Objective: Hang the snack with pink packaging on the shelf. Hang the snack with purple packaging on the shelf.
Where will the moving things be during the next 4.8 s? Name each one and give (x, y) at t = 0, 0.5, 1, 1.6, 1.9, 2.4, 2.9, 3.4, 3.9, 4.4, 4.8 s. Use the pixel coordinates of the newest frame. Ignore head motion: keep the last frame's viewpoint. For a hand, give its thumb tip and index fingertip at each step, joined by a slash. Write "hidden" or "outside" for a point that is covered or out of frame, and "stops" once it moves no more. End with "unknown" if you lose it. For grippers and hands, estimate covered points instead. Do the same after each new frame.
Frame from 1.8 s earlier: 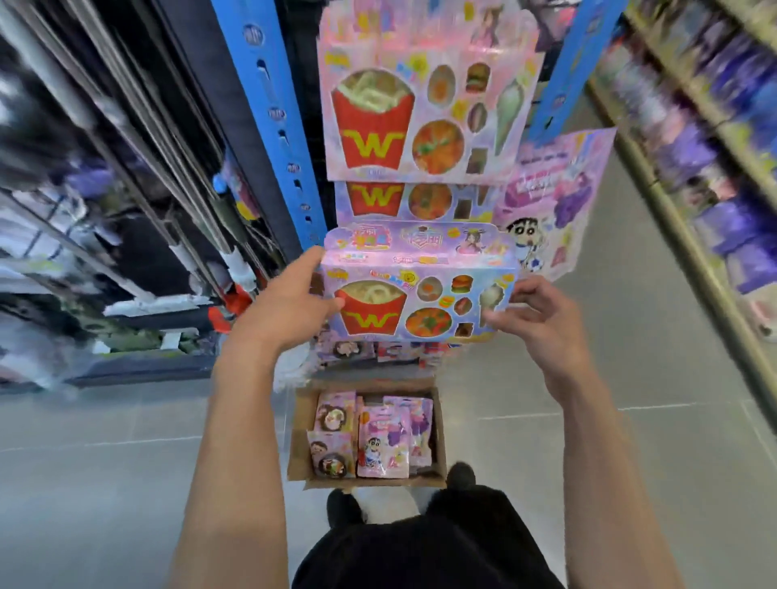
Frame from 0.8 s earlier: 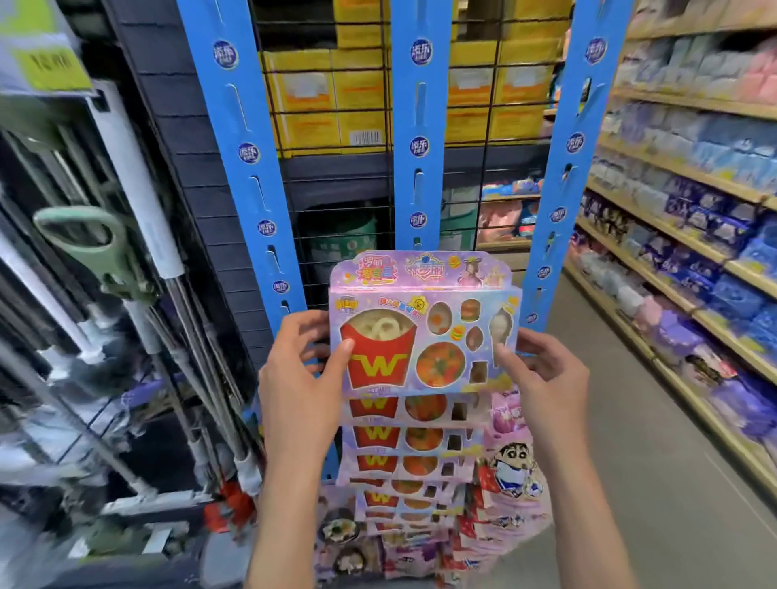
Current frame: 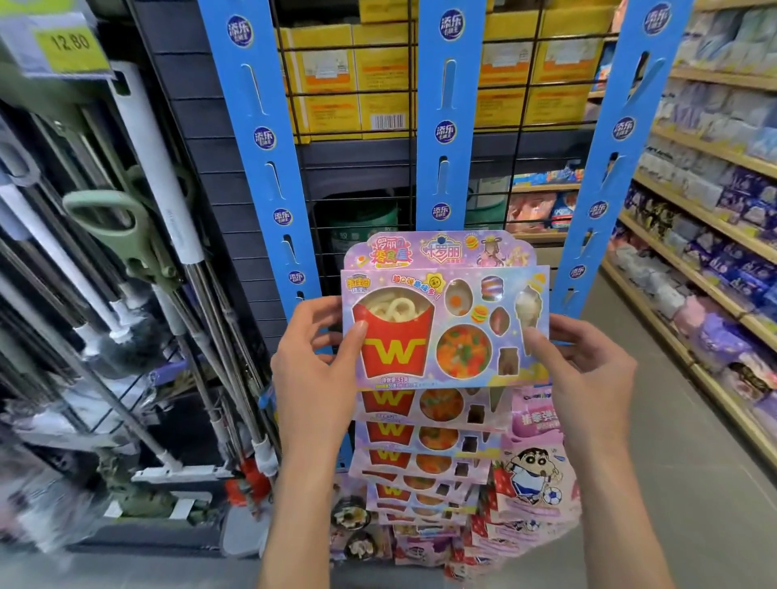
left hand: (363, 316)/(350, 300) (363, 318)/(352, 304) (360, 347)/(350, 324) (343, 447)/(344, 437) (360, 572)/(369, 563) outside outside outside outside outside outside
right hand: (531, 328)/(539, 316) (531, 329)/(537, 318) (512, 351)/(525, 336) (484, 444)/(490, 444) outside outside outside outside outside outside outside

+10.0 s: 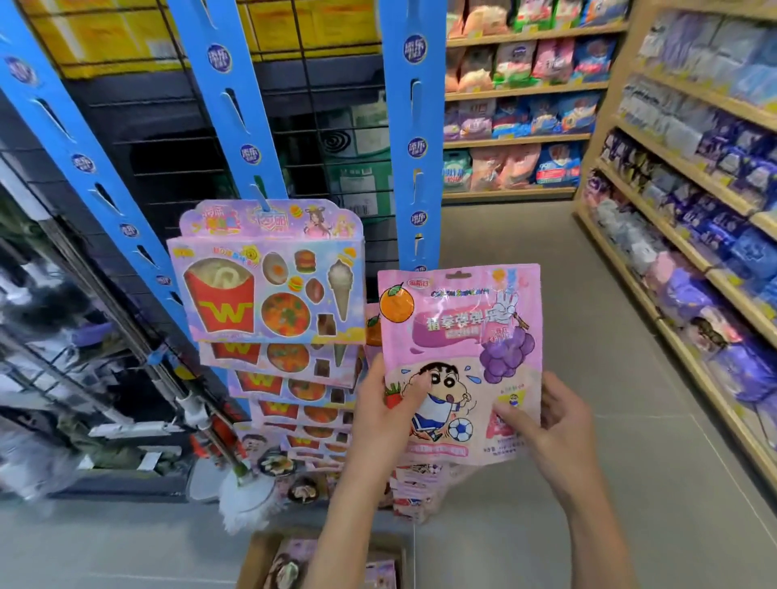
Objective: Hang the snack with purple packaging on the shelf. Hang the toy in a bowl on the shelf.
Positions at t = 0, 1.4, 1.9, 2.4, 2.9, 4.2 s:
pink cartoon snack pouch: (461, 364) (423, 340) (379, 390) stops
left hand: (428, 376)/(419, 349) (380, 409)/(381, 401) (299, 464)/(310, 466) (252, 542)/(265, 550) outside (268, 570)/(265, 574)
right hand: (494, 409)/(501, 381) (456, 386)/(475, 377) (415, 474)/(415, 478) outside outside outside

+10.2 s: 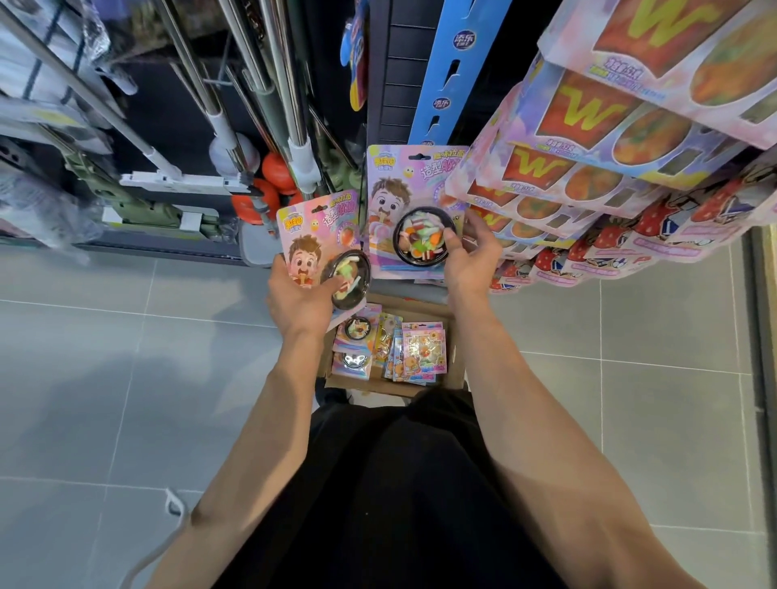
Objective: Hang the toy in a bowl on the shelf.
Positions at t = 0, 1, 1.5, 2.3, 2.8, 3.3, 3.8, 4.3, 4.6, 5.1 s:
black toy bowl on pink card: (415, 214) (415, 220) (407, 220) (440, 214) stops
black toy bowl on pink card: (324, 257) (330, 269) (318, 276) (377, 230) (403, 196) (408, 185) (413, 190) stops
left hand: (343, 275)/(307, 261) (348, 285)/(313, 266) (333, 301)/(295, 279) (379, 255)/(337, 226) (392, 223)/(360, 169) (395, 214)/(361, 163) (400, 219)/(366, 167) (399, 213)/(363, 160) (402, 218)/(367, 169) (387, 221)/(363, 171)
right hand: (446, 232)/(463, 212) (442, 237)/(462, 222) (432, 243)/(441, 236) (414, 262)/(424, 241) (431, 232)/(440, 217) (434, 226)/(437, 210) (442, 233)/(438, 217) (445, 228)/(444, 218) (449, 231)/(453, 222) (437, 228)/(447, 218)

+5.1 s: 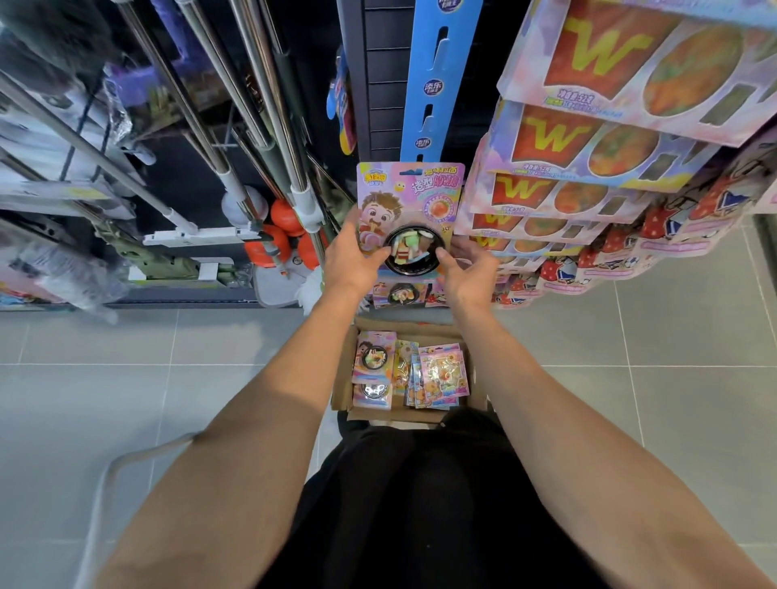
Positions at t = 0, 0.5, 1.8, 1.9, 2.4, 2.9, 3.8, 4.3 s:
black toy bowl on pink card: (375, 356) (375, 356) (375, 356) (375, 356) (373, 358) (373, 357) (391, 347) (395, 334)
black toy bowl on pink card: (373, 392) (373, 392) (373, 392) (373, 392) (373, 392) (367, 391) (379, 400) (386, 408)
left hand: (388, 249)/(361, 207) (384, 274)/(360, 242) (362, 380)/(367, 379) (367, 381)/(361, 377) (353, 373)/(357, 378) (355, 380)/(358, 384) (379, 369)/(372, 371) (383, 367)/(374, 355)
right hand: (437, 251)/(444, 241) (441, 272)/(444, 269) (392, 381)/(396, 386) (385, 376)/(392, 382) (371, 365)/(389, 373) (378, 379)/(390, 375) (400, 390)/(399, 380) (407, 390)/(414, 362)

